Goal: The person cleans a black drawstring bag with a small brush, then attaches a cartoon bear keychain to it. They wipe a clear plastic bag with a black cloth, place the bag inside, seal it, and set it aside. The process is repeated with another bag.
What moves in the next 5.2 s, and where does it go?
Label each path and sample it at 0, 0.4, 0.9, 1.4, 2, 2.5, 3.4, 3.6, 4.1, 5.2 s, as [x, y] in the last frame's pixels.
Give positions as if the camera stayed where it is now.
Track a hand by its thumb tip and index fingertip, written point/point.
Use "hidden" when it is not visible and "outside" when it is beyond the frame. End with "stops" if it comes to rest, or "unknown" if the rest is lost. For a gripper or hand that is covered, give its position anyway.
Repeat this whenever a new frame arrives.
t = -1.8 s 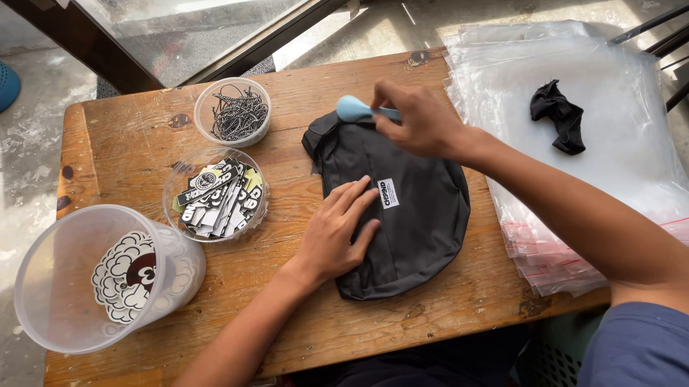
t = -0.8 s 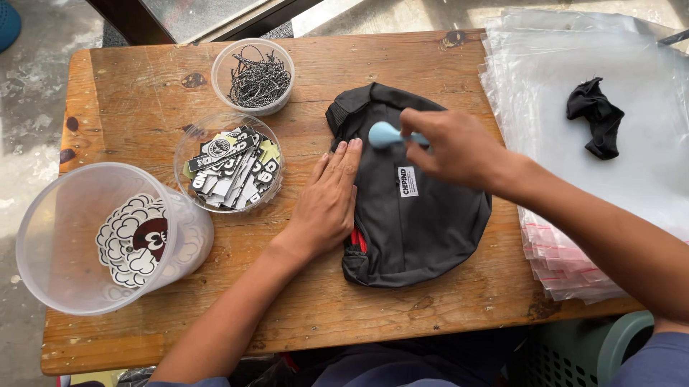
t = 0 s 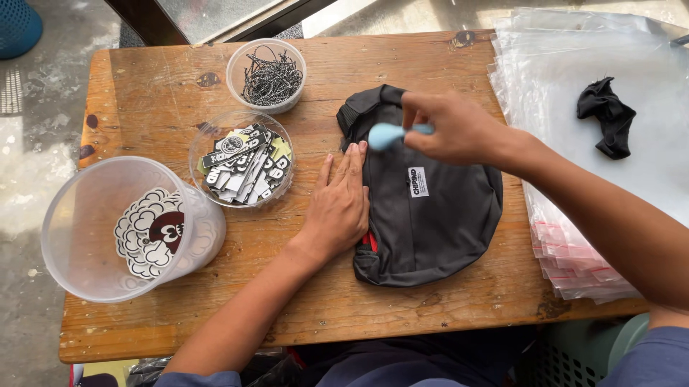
small light blue brush: [401, 133] [397, 123] [430, 194] [433, 128] [435, 225] [449, 227] [502, 252] [526, 211] [504, 140] [414, 250]
left hand: [363, 190]/[363, 149] [364, 191]/[364, 149] [366, 199]/[384, 161] [418, 195]/[394, 203] [396, 190]/[386, 201] [404, 194]/[399, 197] [403, 205]/[410, 187] [403, 206]/[411, 189] [404, 207]/[412, 187] [364, 187]/[372, 145]
right hand: [408, 137]/[403, 126] [405, 133]/[402, 119] [447, 192]/[434, 184] [446, 136]/[448, 126] [452, 233]/[447, 226] [472, 233]/[457, 224] [519, 264]/[517, 255] [545, 228]/[548, 218] [517, 149]/[514, 136] [430, 250]/[415, 244]

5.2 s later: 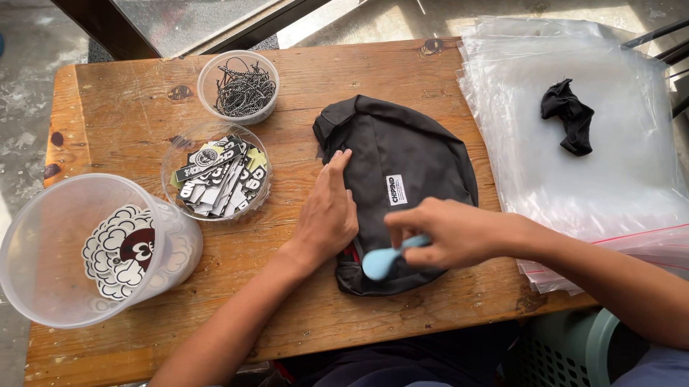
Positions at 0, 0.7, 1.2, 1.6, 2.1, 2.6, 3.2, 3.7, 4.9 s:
small light blue brush: [394, 255] [390, 262] [394, 269] [429, 144] [405, 228] [502, 178] [461, 227] [447, 128] [468, 212]
left hand: [343, 195]/[349, 153] [332, 198]/[346, 177] [372, 214]/[365, 173] [366, 207]/[383, 190] [366, 206]/[369, 197] [372, 208]/[386, 185] [371, 209]/[385, 185] [369, 209]/[384, 185] [358, 212]/[369, 198]
right hand: [409, 253]/[395, 248] [405, 264]/[396, 262] [408, 268]/[399, 261] [440, 156]/[443, 144] [422, 241]/[413, 227] [526, 200]/[530, 187] [475, 229]/[462, 222] [468, 134]/[459, 127] [473, 199]/[469, 194]

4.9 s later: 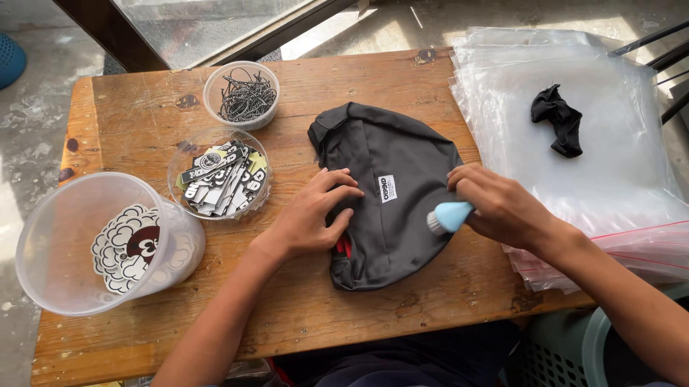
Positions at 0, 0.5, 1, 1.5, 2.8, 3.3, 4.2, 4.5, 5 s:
black fabric bag with white label: [388, 195] [395, 147] [396, 206] stops
small light blue brush: [456, 213] [531, 89] [446, 149] [449, 192] [348, 124] [412, 288] [404, 129] [464, 169] [479, 217]
left hand: [351, 213]/[361, 200] [341, 202]/[339, 194] [351, 199]/[330, 202] [353, 200]/[354, 184] [336, 194]/[336, 161] [338, 197]/[336, 164] [375, 228]/[383, 188] stops
right hand: [461, 200]/[457, 195] [493, 118]/[519, 125] [453, 165]/[461, 164] [465, 196]/[465, 194] [360, 138]/[354, 125] [425, 282]/[417, 283] [417, 135]/[407, 125] [479, 178]/[477, 172] [491, 227]/[491, 222]

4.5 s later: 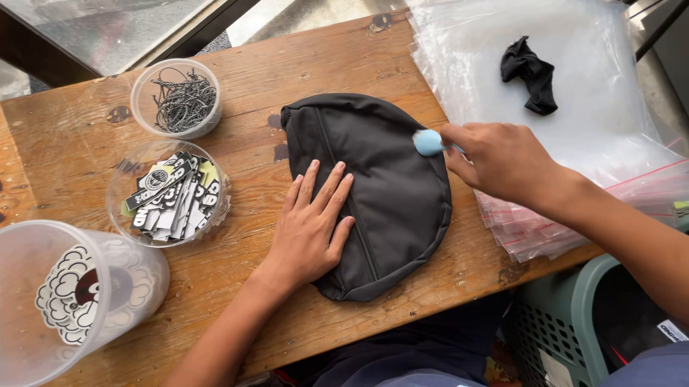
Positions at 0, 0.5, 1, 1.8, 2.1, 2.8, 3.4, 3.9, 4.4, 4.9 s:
small light blue brush: [436, 143] [456, 193] [444, 253] [368, 160] [330, 125] [368, 142] [437, 150] [516, 253] [525, 205] [465, 229]
left hand: [351, 220]/[351, 176] [352, 222]/[353, 179] [352, 222]/[353, 178] [313, 209]/[314, 169] [307, 206]/[305, 165] [322, 209]/[322, 172] [323, 212]/[339, 179] [359, 207]/[360, 191] [448, 223]/[428, 228] [429, 211]/[422, 225]
right hand: [452, 150]/[449, 143] [470, 203]/[469, 197] [459, 258]/[446, 254] [384, 169]/[367, 149] [343, 133]/[333, 116] [377, 145]/[369, 133] [449, 153]/[447, 149] [530, 263]/[520, 254] [534, 222]/[533, 204] [475, 246]/[466, 230]

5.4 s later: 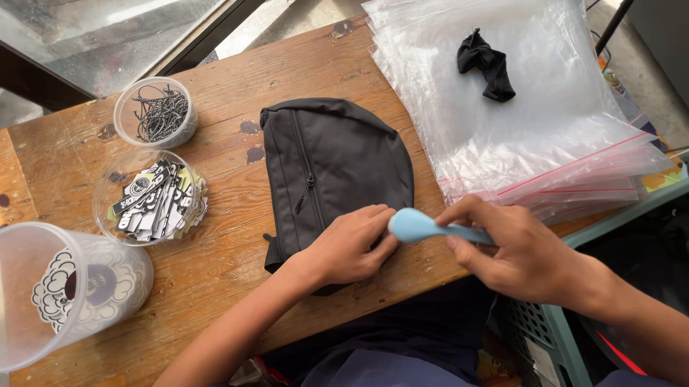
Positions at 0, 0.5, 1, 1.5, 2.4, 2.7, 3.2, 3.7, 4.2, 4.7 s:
black fabric bag with white label: [334, 187] [324, 195] [323, 193] [329, 192] [332, 179] [306, 160] [317, 203] stops
small light blue brush: [436, 229] [326, 183] [322, 160] [357, 205] [268, 113] [341, 44] [351, 162] [481, 142] [492, 140] [504, 137]
left hand: [400, 236]/[386, 239] [243, 193]/[250, 200] [285, 217]/[286, 200] [277, 208]/[286, 187] [185, 235]/[200, 215] [195, 227]/[199, 223] [296, 218]/[299, 212] [301, 215]/[306, 210] [165, 286]/[176, 283] [15, 298]/[5, 284]
right hand: [450, 244]/[442, 227] [326, 210]/[334, 183] [327, 170]/[328, 154] [359, 213]/[359, 198] [274, 164]/[288, 139] [326, 117]/[343, 93] [352, 178]/[370, 167] [504, 154]/[505, 149] [278, 159]/[281, 141] [148, 127]/[149, 111]

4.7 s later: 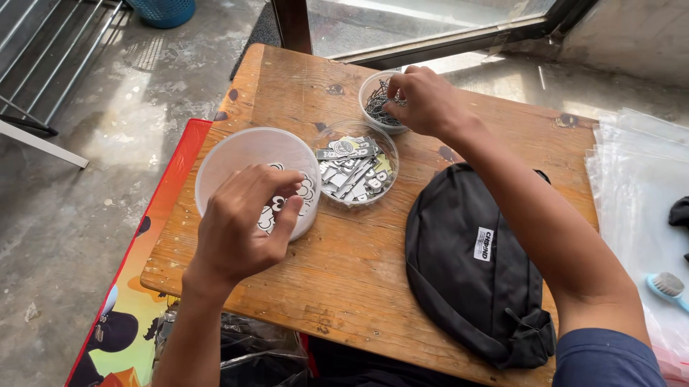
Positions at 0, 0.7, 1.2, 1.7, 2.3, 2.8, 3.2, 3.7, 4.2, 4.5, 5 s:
cartoon bear keychain tag: [280, 200] [280, 200] [282, 219] [442, 229] [529, 281] [524, 282] [525, 283] [525, 283] [521, 284] stops
small metal ball chain: hidden hidden hidden [504, 220] [572, 269] [548, 277] [547, 279] [549, 278] [546, 281] [548, 282] [536, 283]
left hand: [295, 196]/[300, 183] [196, 221]/[197, 133] [202, 217]/[209, 134] [432, 246]/[434, 196] [529, 268]/[539, 257] [525, 271]/[540, 258] [528, 271]/[542, 259] [528, 273]/[541, 261] [527, 275]/[542, 263] [526, 274]/[541, 263] [522, 274]/[538, 265]
right hand: [384, 110]/[391, 99] [265, 174]/[267, 164] [270, 194]/[260, 185] [472, 233]/[494, 234] [575, 271]/[566, 262] [548, 279]/[543, 274] [551, 282]/[540, 275] [552, 286]/[556, 266] [547, 286]/[565, 270] [550, 287]/[569, 270] [543, 287]/[535, 281]

